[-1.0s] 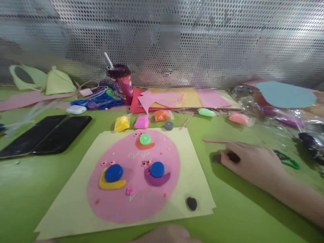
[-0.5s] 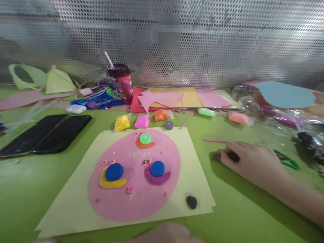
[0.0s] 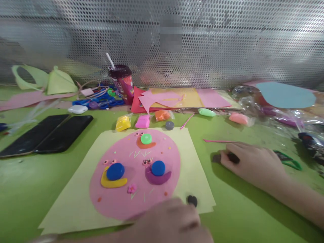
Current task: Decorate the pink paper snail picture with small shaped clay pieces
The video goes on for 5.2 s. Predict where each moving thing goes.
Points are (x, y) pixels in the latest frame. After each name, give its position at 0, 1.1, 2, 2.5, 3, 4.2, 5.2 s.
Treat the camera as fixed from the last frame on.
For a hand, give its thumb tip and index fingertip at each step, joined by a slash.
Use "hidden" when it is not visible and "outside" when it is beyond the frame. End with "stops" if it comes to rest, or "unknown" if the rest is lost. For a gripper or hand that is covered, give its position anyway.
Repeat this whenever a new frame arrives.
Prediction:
left hand: outside (169, 178)/(186, 177) (168, 182)/(186, 177) (167, 182)/(186, 177) (166, 183)/(186, 179) (167, 185)/(183, 180) (170, 185)/(182, 186)
right hand: (224, 152)/(233, 159) (225, 153)/(232, 160) (225, 152)/(233, 160) (224, 152)/(234, 160) (223, 152)/(234, 160) (223, 142)/(233, 156) (224, 142)/(231, 152)

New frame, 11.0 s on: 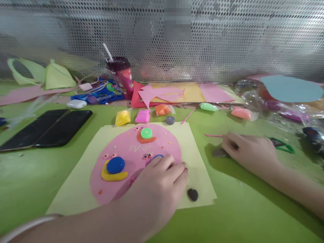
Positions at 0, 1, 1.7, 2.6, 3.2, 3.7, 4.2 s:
left hand: (165, 178)/(185, 173) (167, 179)/(182, 179) (167, 178)/(184, 178) (165, 180)/(184, 174) (167, 180)/(185, 177) (171, 181)/(186, 179) (170, 182)/(183, 182)
right hand: (226, 140)/(232, 147) (227, 138)/(234, 147) (228, 138)/(234, 148) (231, 137)/(237, 149) (230, 151)/(216, 145) unknown

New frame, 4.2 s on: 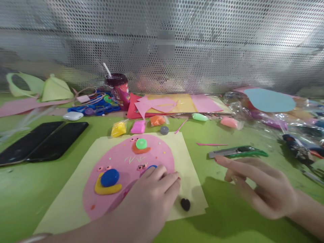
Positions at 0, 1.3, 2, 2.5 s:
left hand: (164, 192)/(176, 191) (161, 192)/(177, 186) (159, 189)/(179, 182) (171, 200)/(186, 186)
right hand: (232, 174)/(217, 159) (239, 197)/(256, 217) unknown

